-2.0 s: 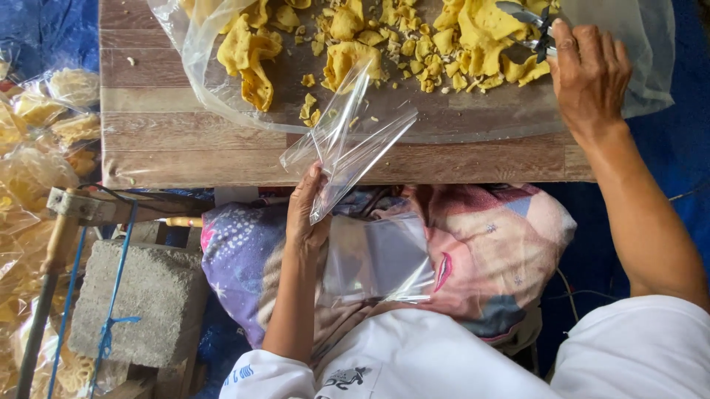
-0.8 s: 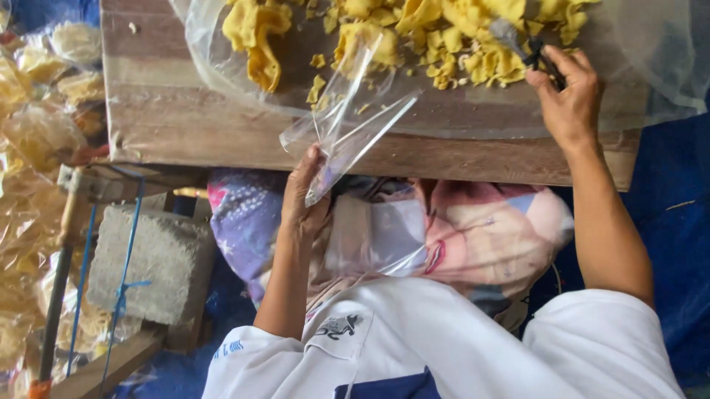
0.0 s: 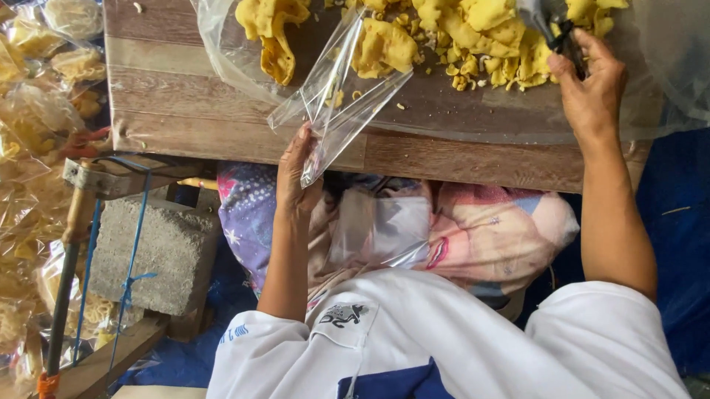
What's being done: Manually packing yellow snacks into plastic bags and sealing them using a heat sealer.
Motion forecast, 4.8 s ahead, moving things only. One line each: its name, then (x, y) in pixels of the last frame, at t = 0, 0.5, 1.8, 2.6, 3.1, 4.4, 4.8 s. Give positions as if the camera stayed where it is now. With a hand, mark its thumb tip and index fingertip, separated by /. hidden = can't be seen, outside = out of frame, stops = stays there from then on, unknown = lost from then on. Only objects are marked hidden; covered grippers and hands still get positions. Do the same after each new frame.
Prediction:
metal tongs with black band: (557, 33) (469, 184) (525, 199) (522, 71) (515, 51) (636, 108) (480, 184)
small clear plastic bag: (336, 98) (324, 143) (345, 136) (349, 173) (357, 143) (417, 113) (402, 217)
large flat yellow cracker: (472, 22) (472, 22) (472, 22) (472, 22) outside (494, 93) (391, 229)
left hand: (303, 134)/(312, 125) (293, 174)/(295, 167) (310, 160)/(313, 154) (311, 191)/(317, 184) (315, 168)/(322, 160) (357, 135)/(370, 118) (372, 176)/(394, 186)
right hand: (548, 58)/(569, 31) (451, 187)/(457, 202) (518, 175)/(498, 200) (531, 94)/(540, 58) (533, 77)/(520, 72) (704, 109)/(651, 88) (547, 153)/(489, 156)

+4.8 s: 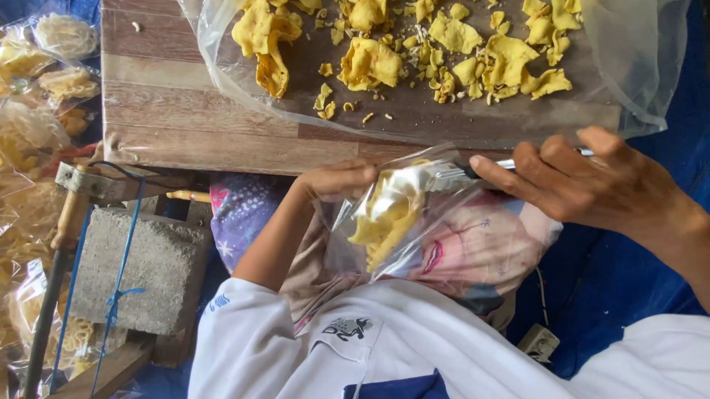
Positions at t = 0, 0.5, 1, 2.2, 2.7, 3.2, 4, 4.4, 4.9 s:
metal tongs with black band: (472, 170) (535, 39) (532, 20) (478, 122) (454, 51) (419, 72) stops
small clear plastic bag: (394, 213) (384, 177) (376, 149) (420, 155) (390, 148) (378, 157) (201, 246) (136, 285) (89, 304)
large flat yellow cracker: (388, 216) (388, 181) (384, 156) (420, 177) (399, 191) (391, 193) (93, 346) outside outside
small yellow cracker: (455, 33) (455, 33) (455, 33) (420, 136) (377, 125) (370, 138) (234, 209) (165, 244) (121, 265)
left hand: (364, 172)/(385, 184) (370, 195)/(375, 170) (370, 174)/(361, 156) (405, 187)/(396, 116) (391, 192)/(351, 108) (340, 164)/(347, 132) (93, 286)/(101, 273) (85, 310)/(95, 302) (50, 354)/(29, 343)
right hand: (531, 137)/(478, 142) (538, 60)/(553, 29) (535, 42)/(549, 10) (518, 103)/(494, 80) (464, 66)/(471, 38) (411, 100)/(404, 107) (197, 178)/(214, 185) (136, 219)/(151, 222) (107, 249)/(77, 241)

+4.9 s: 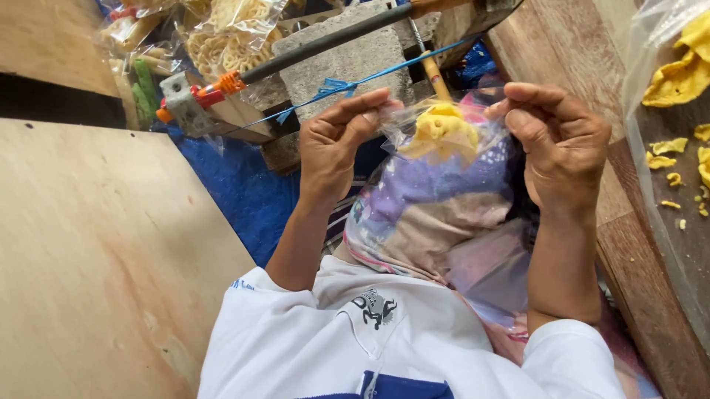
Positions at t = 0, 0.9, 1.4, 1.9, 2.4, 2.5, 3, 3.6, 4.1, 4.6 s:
small clear plastic bag: (444, 131) (350, 98) (348, 88) (347, 89) (412, 146) (490, 9) hidden hidden hidden hidden
large translucent plastic sack of yellow snacks: (679, 133) (679, 133) (679, 133) (679, 133) (679, 133) (679, 133) (679, 133) outside outside outside
large flat yellow cracker: (440, 136) (354, 106) (352, 97) (351, 96) (423, 149) (489, 17) hidden hidden hidden hidden
small yellow cracker: (443, 117) (352, 82) (348, 73) (346, 72) hidden hidden hidden hidden hidden hidden
left hand: (377, 120)/(380, 95) (276, 94)/(256, 104) (273, 87)/(256, 101) (273, 88)/(256, 102) (283, 109)/(288, 112) (315, 115)/(327, 117) (583, 143)/(570, 143) (581, 123)/(573, 129) (546, 144)/(528, 150) (497, 271)/(506, 255)
right hand: (511, 121)/(514, 91) (404, 39)/(413, 43) (406, 25)/(406, 30) (402, 22)/(400, 26) (477, 81)/(473, 83) (581, 73)/(636, 32) (673, 308)/(693, 300) (667, 347)/(667, 344) (627, 353)/(634, 349) (525, 296)/(541, 289)

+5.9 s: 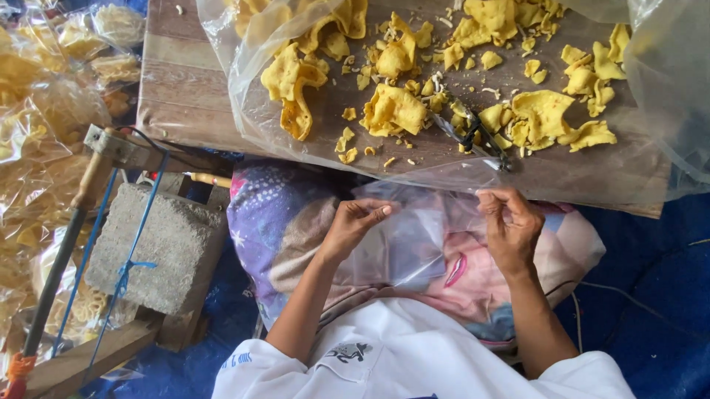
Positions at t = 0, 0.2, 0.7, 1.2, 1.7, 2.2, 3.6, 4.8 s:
metal tongs with black band: (472, 130) (472, 130) (475, 104) (456, 119) (449, 110) (420, 202) (465, 178) (505, 36)
small clear plastic bag: (435, 205) (423, 200) (328, 152) (336, 169) (340, 165) (377, 211) (391, 223) (385, 152)
crumpled yellow cracker: (393, 111) (393, 111) (393, 111) (393, 111) (393, 103) (369, 219) (381, 241) (373, 179)
curled yellow cracker: (397, 52) (397, 52) (397, 52) (397, 52) (397, 52) (397, 52) (393, 210) (360, 151)
left hand: (393, 210)/(395, 207) (379, 201)/(378, 202) (315, 194)/(321, 189) (311, 196)/(319, 191) (312, 198)/(321, 189) (350, 224)/(370, 191) (292, 182)/(383, 200) (376, 200)/(371, 157)
right hand: (481, 192)/(478, 198) (469, 183)/(467, 187) (473, 126)/(495, 92) (461, 143)/(468, 102) (464, 131)/(459, 102) (434, 219)/(415, 174) (478, 185)/(455, 157) (509, 63)/(521, 42)

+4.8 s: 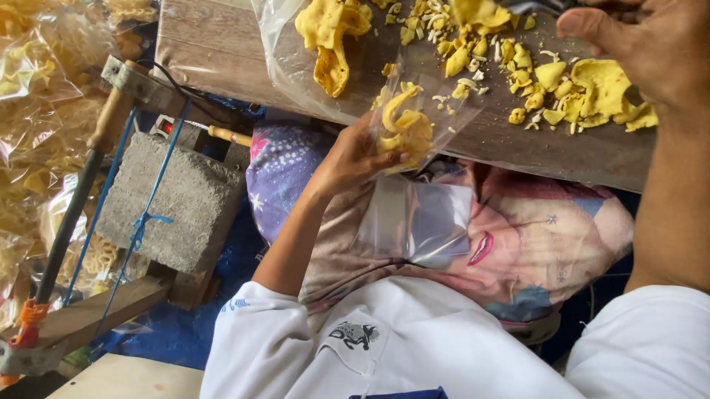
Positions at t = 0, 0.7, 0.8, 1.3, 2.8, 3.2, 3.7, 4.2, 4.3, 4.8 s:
metal tongs with black band: (544, 6) (485, 35) (473, 35) stops
small clear plastic bag: (419, 111) (396, 119) (383, 123) (259, 199) (94, 260) (89, 258) (179, 306) hidden hidden hidden
crumpled yellow cracker: (406, 137) (404, 146) (391, 143) (283, 214) (137, 248) (133, 247) (198, 297) hidden hidden hidden
curled yellow cracker: (397, 105) (370, 103) (357, 100) (216, 189) (90, 265) (88, 265) hidden hidden hidden hidden
flat yellow cracker piece: (479, 13) (421, 100) (405, 94) (255, 179) (81, 245) (79, 245) hidden hidden hidden hidden
left hand: (406, 160)/(403, 116) (390, 147)/(367, 73) (350, 130)/(351, 72) (161, 178)/(166, 155) (37, 310)/(52, 328) (38, 310)/(50, 330) (150, 272)/(159, 270) (429, 250)/(435, 238) (429, 256)/(433, 247) (429, 272)/(426, 267)
right hand: (558, 24)/(574, 2) (478, 40)/(478, 23) (423, 59)/(416, 60) (272, 104)/(279, 89) (64, 196)/(74, 192) (57, 198)/(68, 192) (134, 264)/(131, 261) (222, 185)/(236, 170) (290, 169)/(296, 162) (466, 138)/(459, 138)

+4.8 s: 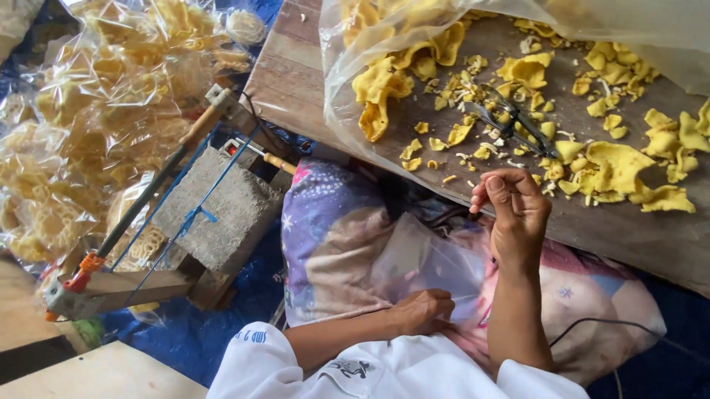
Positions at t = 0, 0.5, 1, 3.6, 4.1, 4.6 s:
small clear plastic bag: (430, 266) (438, 259) (476, 213) (420, 217) (422, 217) (426, 218)
left hand: (444, 327)/(442, 321) (445, 293)/(444, 288) (437, 209)/(435, 211) (378, 196)/(384, 201) stops
right hand: (492, 181)/(486, 182) (514, 180)/(508, 177) (534, 180)/(526, 189) unknown

